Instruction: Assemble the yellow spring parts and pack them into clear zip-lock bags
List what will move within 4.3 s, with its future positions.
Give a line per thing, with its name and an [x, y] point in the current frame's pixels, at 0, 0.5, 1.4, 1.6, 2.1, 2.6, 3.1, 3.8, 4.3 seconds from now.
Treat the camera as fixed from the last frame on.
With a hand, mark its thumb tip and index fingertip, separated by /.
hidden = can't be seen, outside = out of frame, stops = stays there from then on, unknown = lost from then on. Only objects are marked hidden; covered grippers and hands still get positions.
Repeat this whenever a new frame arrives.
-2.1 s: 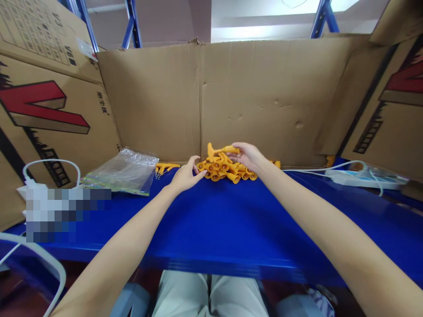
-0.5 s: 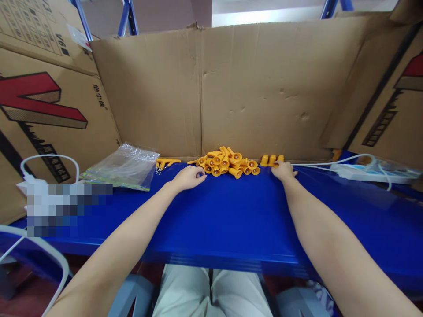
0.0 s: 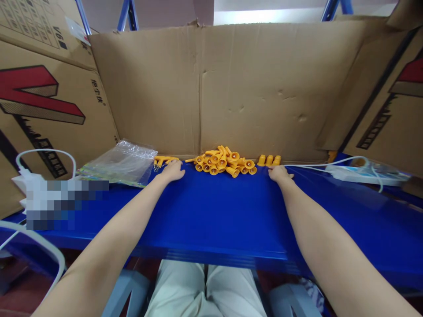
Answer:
yellow T-handle with metal spiral: hidden hidden [185, 164] [185, 165] [185, 165] [192, 158] [199, 171] stops
yellow plastic sleeve: [274, 166] [274, 168] [273, 168] [272, 168] [266, 170] [253, 154] [223, 173] [226, 171] [226, 170]
left hand: [183, 170]/[182, 164] [172, 167]/[172, 164] [185, 156]/[184, 164] [184, 156]/[183, 163] [188, 169]/[184, 170] [190, 161]/[189, 158] [198, 173]/[196, 172] stops
right hand: [268, 170]/[267, 168] [270, 170]/[271, 168] [265, 169]/[267, 168] [264, 170]/[266, 169] [264, 172]/[267, 168] [252, 157]/[250, 150] [225, 177]/[221, 174] [226, 175]/[221, 168] [228, 174]/[223, 167]

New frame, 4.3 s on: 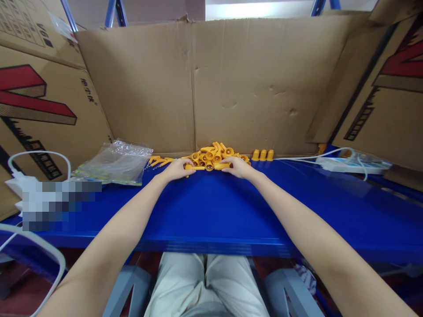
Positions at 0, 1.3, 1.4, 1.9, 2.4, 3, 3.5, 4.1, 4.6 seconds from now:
yellow T-handle with metal spiral: [196, 167] [197, 167] [197, 167] [197, 166] [198, 166] [198, 166] [198, 165] [214, 132] [215, 143]
yellow plastic sleeve: [221, 166] [215, 166] [215, 165] [215, 165] [215, 164] [215, 165] [215, 164] [229, 132] [222, 148]
right hand: [223, 170]/[218, 163] [219, 158]/[222, 169] [218, 159]/[220, 168] [218, 156]/[222, 170] [217, 155]/[222, 169] [218, 155]/[221, 170] [218, 155]/[221, 168] [228, 134]/[228, 129] [216, 154]/[214, 151]

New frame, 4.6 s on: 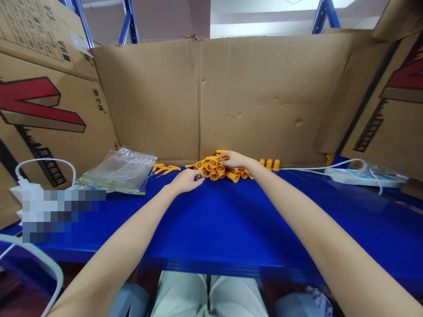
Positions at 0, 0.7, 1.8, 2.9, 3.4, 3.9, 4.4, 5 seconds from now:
yellow T-handle with metal spiral: [170, 169] [170, 169] [170, 169] [173, 170] [186, 176] [192, 180] [197, 180] [197, 180]
yellow plastic sleeve: [262, 163] [260, 166] [265, 170] [266, 171] [254, 155] [220, 179] [222, 179] [223, 178]
left hand: [203, 179]/[203, 181] [204, 181]/[203, 182] [204, 182]/[202, 184] [174, 177]/[174, 175] [184, 175]/[188, 172] [184, 182]/[188, 178] [190, 184]/[193, 181] [191, 184]/[193, 181]
right hand: [221, 163]/[219, 159] [262, 167]/[260, 164] [257, 175]/[262, 175] [260, 175]/[266, 173] [254, 159]/[253, 154] [221, 183]/[220, 180] [223, 183]/[223, 181] [224, 182]/[223, 179]

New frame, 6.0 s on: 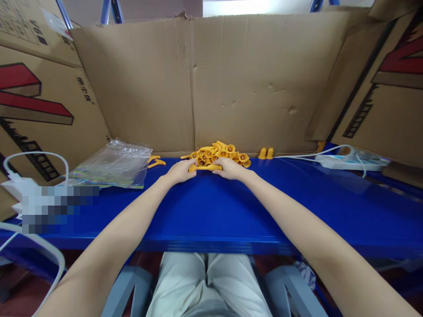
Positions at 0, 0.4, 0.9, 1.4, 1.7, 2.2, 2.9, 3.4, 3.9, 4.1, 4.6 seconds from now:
right hand: [213, 172]/[213, 170] [214, 173]/[211, 170] [213, 174]/[213, 175] [216, 166]/[219, 166] [217, 165]/[217, 165] [217, 157]/[217, 165] [218, 152]/[219, 172] [216, 164]/[216, 167] [216, 163]/[217, 169] [215, 162]/[215, 169] [211, 171]/[211, 169]

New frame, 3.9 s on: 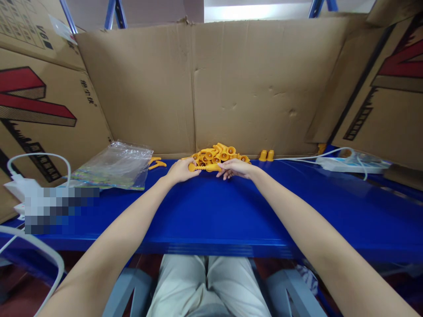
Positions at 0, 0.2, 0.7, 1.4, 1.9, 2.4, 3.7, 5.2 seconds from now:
yellow T-handle with metal spiral: [197, 167] [197, 167] [197, 167] [198, 167] [198, 166] [198, 166] [199, 163] [222, 135]
yellow plastic sleeve: [213, 167] [213, 167] [214, 167] [214, 167] [214, 167] [213, 166] [215, 163] [228, 143]
left hand: [200, 171]/[196, 167] [201, 172]/[195, 169] [202, 172]/[196, 168] [203, 172]/[198, 166] [202, 171]/[197, 166] [203, 170]/[198, 165] [203, 170]/[200, 153] [203, 172]/[204, 165]
right hand: [216, 165]/[217, 171] [215, 164]/[216, 171] [211, 173]/[212, 171] [213, 171]/[216, 166] [213, 170]/[217, 167] [214, 168]/[217, 169] [215, 160]/[215, 159] [227, 142]/[221, 139]

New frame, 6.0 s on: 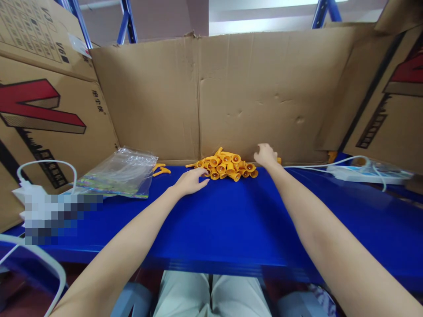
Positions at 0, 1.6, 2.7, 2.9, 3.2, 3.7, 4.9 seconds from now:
yellow T-handle with metal spiral: [161, 172] [163, 170] [173, 163] [179, 165] [186, 167] [193, 167] [204, 177]
yellow plastic sleeve: [269, 164] [269, 164] [269, 164] [269, 164] [268, 165] [240, 160] [222, 176]
left hand: [208, 181]/[209, 177] [170, 175]/[165, 169] [179, 156]/[177, 156] [187, 158]/[184, 158] [185, 155]/[183, 152] [190, 158]/[191, 155] [203, 179]/[206, 168]
right hand: [256, 153]/[257, 146] [265, 173]/[264, 170] [262, 171]/[263, 169] [262, 172]/[263, 169] [261, 171]/[263, 168] [239, 165]/[239, 158] [220, 180]/[214, 174]

